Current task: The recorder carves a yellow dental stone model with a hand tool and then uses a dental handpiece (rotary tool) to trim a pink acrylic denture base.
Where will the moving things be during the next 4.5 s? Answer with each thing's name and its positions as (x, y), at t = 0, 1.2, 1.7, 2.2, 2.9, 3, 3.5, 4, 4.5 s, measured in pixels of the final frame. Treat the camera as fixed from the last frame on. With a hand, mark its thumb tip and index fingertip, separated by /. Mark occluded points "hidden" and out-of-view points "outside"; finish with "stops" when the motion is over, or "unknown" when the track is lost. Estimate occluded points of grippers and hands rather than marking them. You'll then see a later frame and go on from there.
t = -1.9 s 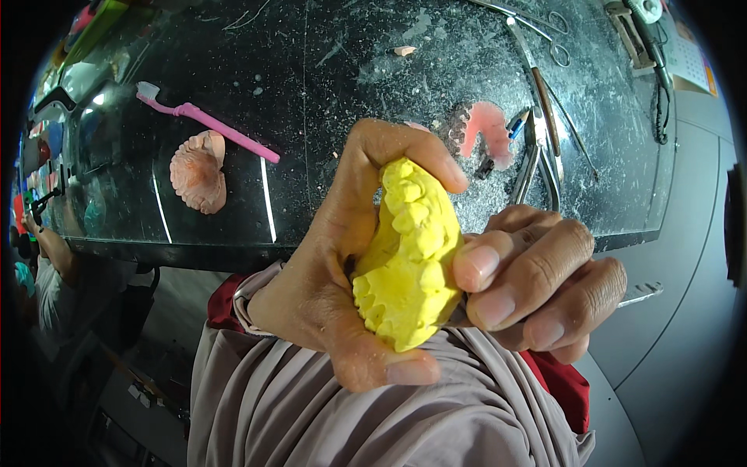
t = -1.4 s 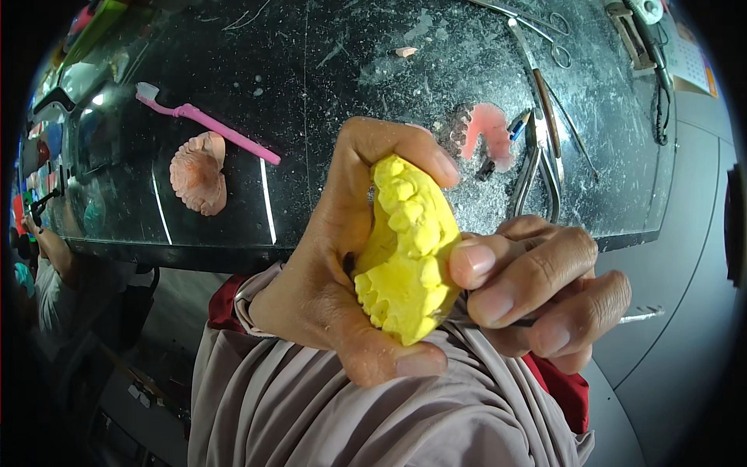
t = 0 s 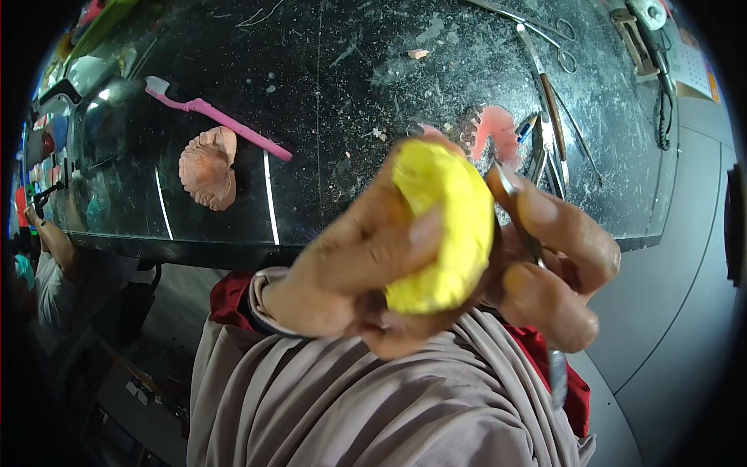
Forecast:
yellow dental stone model: (446, 228) (353, 250) (361, 299) (349, 296) (343, 277) (342, 278) (342, 312) (351, 321) (362, 258)
flat metal carving tool: (537, 263) (509, 336) (486, 324) (528, 340) (474, 334) (469, 338) (512, 342) (501, 357) (516, 314)
left hand: (393, 216)/(431, 117) (306, 214)/(350, 127) (299, 199)/(453, 173) (326, 280)/(333, 223) (291, 312)/(247, 180) (318, 327)/(241, 188) (378, 340)/(288, 258) (357, 319)/(290, 218) (317, 306)/(298, 154)
right hand: (491, 357)/(522, 347) (489, 364)/(515, 376) (465, 360)/(490, 386) (536, 391)/(546, 364) (430, 349)/(445, 369) (426, 343)/(437, 371) (483, 376)/(514, 368) (464, 363)/(487, 376) (489, 360)/(523, 347)

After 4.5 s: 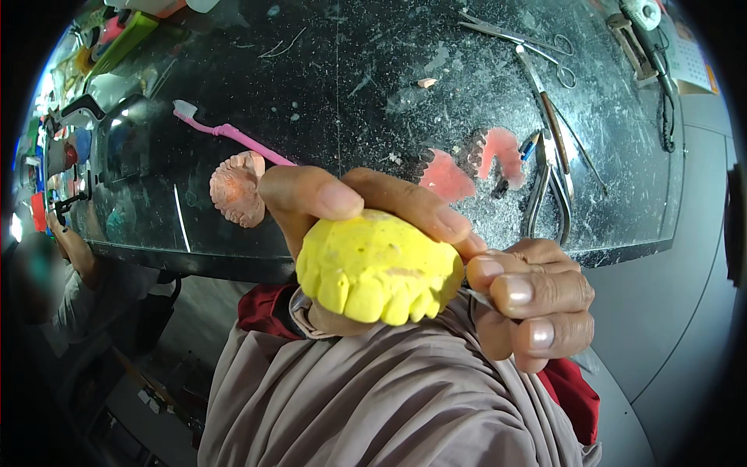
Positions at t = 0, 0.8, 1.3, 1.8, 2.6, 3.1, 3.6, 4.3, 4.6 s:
yellow dental stone model: (379, 266) (388, 261) (369, 254) (385, 246) (423, 270) (406, 271) (413, 274) (414, 264) (414, 258)
flat metal carving tool: (514, 315) (520, 319) (511, 330) (496, 325) (526, 341) (507, 346) (496, 314) (527, 322) (510, 329)
left hand: (342, 305)/(328, 183) (357, 310)/(335, 196) (304, 293)/(348, 147) (384, 259)/(387, 153) (394, 269)/(438, 196) (399, 283)/(410, 186) (408, 281)/(396, 176) (429, 259)/(397, 176) (436, 265)/(406, 185)
right hand: (492, 358)/(518, 343) (458, 331)/(474, 334) (501, 362)/(519, 352) (479, 302)/(499, 306) (496, 352)/(516, 357) (472, 338)/(491, 363) (478, 337)/(510, 329) (490, 332)/(514, 336) (465, 309)/(487, 327)

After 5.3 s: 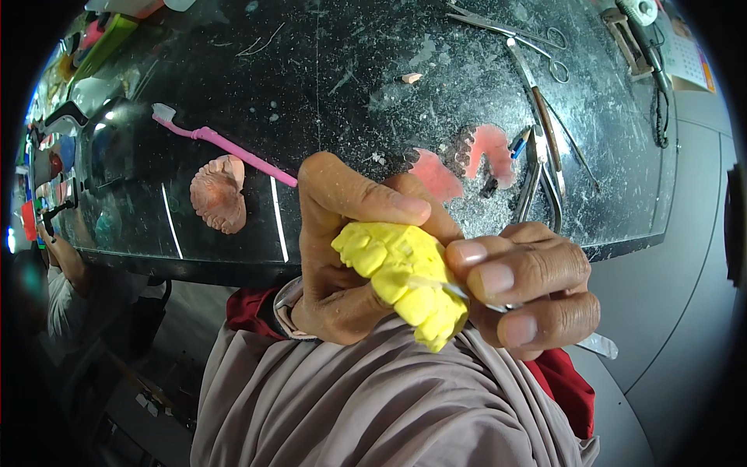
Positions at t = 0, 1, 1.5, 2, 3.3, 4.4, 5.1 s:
yellow dental stone model: (404, 280) (391, 216) (365, 210) (355, 210) (342, 195) (336, 193) (335, 197)
flat metal carving tool: (511, 309) (548, 300) (543, 258) (536, 231) (517, 189) (514, 195) (525, 231)
left hand: (396, 280)/(380, 194) (369, 239)/(366, 119) (369, 204)/(344, 128) (365, 199)/(333, 134) (346, 184)/(325, 137) (326, 170)/(308, 144) (316, 183)/(325, 138)
right hand: (496, 336)/(516, 333) (537, 322)/(537, 288) (539, 281)/(546, 234) (554, 234)/(534, 189) (517, 194)/(483, 180) (535, 193)/(502, 169) (539, 232)/(516, 204)

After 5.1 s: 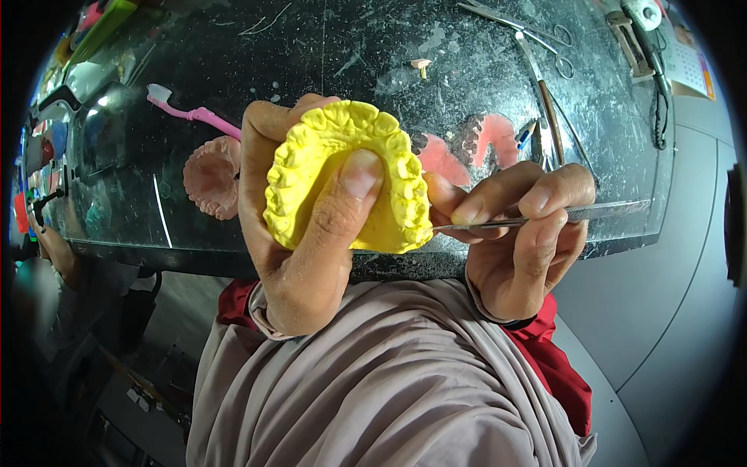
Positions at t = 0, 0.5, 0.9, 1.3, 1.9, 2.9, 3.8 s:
yellow dental stone model: (347, 176) (346, 175) (345, 185) (347, 183) (348, 164) (343, 155) (343, 156)
left hand: (327, 161)/(338, 113) (357, 159)/(317, 112) (333, 161)/(313, 124) (334, 160)/(317, 122) (320, 156)/(322, 95) (350, 134)/(324, 117) (331, 151)/(322, 112)
right hand: (557, 219)/(535, 190) (540, 211)/(511, 192) (562, 210)/(537, 175) (552, 210)/(525, 178) (545, 222)/(531, 184) (524, 225)/(509, 183) (511, 217)/(504, 195)

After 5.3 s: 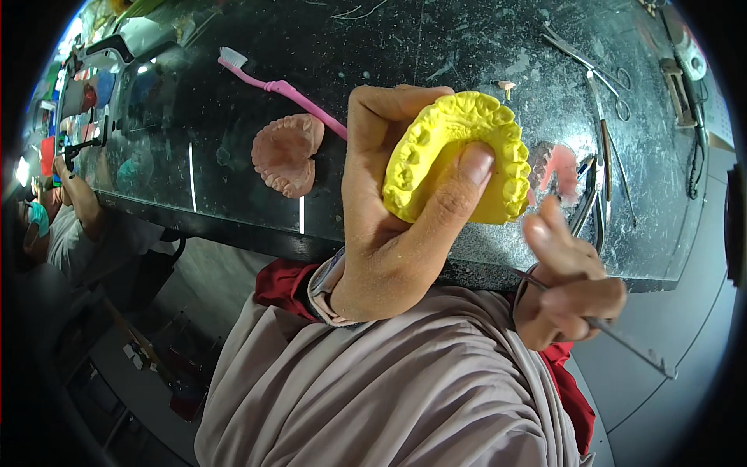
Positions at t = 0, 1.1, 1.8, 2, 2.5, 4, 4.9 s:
yellow dental stone model: (456, 159) (505, 224) (496, 227) (494, 227) (494, 229) (481, 217) (487, 232)
flat metal carving tool: (589, 318) (570, 300) (543, 296) (549, 297) (533, 311) (628, 275) (623, 310)
left hand: (468, 153)/(446, 102) (541, 290)/(553, 164) (542, 322)/(547, 173) (536, 308)/(552, 176) (548, 318)/(545, 173) (521, 242)/(540, 155) (533, 317)/(526, 145)
right hand: (557, 313)/(563, 282) (541, 311)/(561, 287) (515, 298)/(535, 293) (529, 313)/(546, 300) (510, 302)/(515, 307) (612, 313)/(628, 284) (609, 362)/(602, 300)

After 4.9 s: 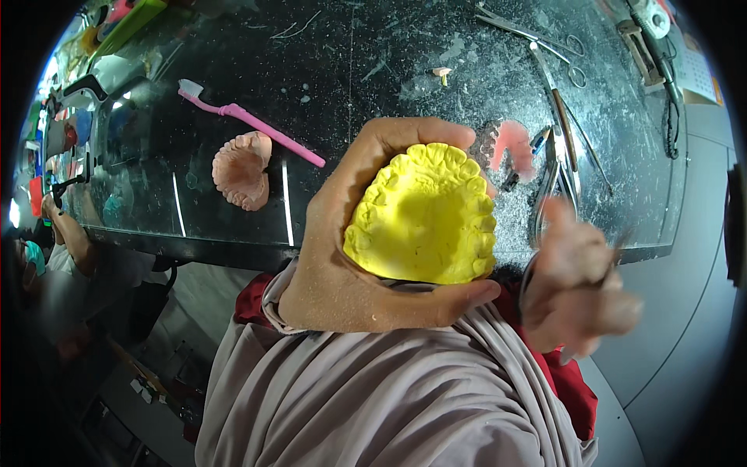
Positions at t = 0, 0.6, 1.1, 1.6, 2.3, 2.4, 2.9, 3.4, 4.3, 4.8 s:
yellow dental stone model: (421, 217) (342, 274) (192, 187) stops
flat metal carving tool: (601, 280) (577, 230) (604, 203) (548, 138) stops
pink acrylic denture base plate: hidden (451, 172) (451, 172) (451, 172) (458, 171) (468, 185) (531, 267) (381, 81) (571, 306) (373, 109)
black dental handpiece: (660, 60) (660, 60) (660, 60) (660, 60) (660, 60) (660, 60) (660, 60) (660, 60) (642, 38) (644, 41)
left hand: (487, 300)/(447, 122) (373, 317)/(333, 211) (221, 194)/(160, 161) (171, 227)/(122, 185) (444, 177)/(425, 163) (453, 188)/(437, 174) (500, 255)/(482, 219) (354, 82)/(343, 61) (508, 305)/(536, 345) (344, 104)/(343, 64)
right hand: (587, 341)/(567, 273) (561, 164)/(571, 117) (594, 130)/(606, 78) (590, 113)/(601, 45) (647, 225)/(650, 206) (647, 232)/(651, 215) (675, 218)/(678, 198) (691, 96)/(697, 81) (643, 39)/(646, 27) (640, 42)/(647, 30)

